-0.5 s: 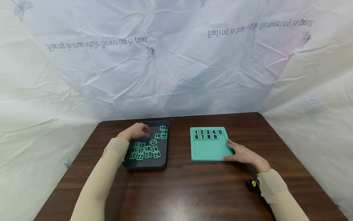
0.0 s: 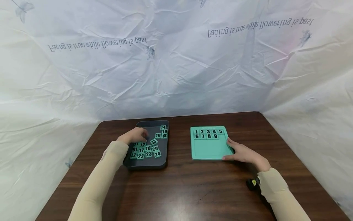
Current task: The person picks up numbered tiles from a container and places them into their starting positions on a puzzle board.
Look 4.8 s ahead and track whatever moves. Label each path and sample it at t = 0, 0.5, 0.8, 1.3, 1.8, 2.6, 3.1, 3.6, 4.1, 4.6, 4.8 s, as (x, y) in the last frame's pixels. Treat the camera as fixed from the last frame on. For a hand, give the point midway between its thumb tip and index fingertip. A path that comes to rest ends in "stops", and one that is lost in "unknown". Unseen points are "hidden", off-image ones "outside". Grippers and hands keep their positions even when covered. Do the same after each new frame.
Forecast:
green number 10 tile: (158, 135) (158, 135) (158, 135) (159, 136) (159, 136) (156, 128) (170, 117) (194, 116) (211, 121) (221, 128) (223, 130)
left hand: (148, 140) (153, 140) (156, 137) (161, 135) (161, 136) (157, 129) (171, 118) (196, 117) (214, 123) (223, 130) (225, 133)

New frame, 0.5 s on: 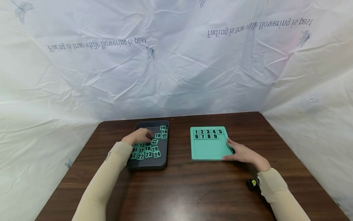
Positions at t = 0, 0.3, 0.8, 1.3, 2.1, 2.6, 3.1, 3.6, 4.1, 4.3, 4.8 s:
green number 10 tile: (158, 136) (158, 136) (159, 136) (158, 136) (156, 128) (170, 117) (193, 116) (211, 121) (221, 129) (223, 130) (222, 135)
left hand: (152, 140) (155, 138) (161, 136) (161, 137) (157, 130) (171, 119) (196, 117) (214, 123) (223, 131) (225, 133) (225, 137)

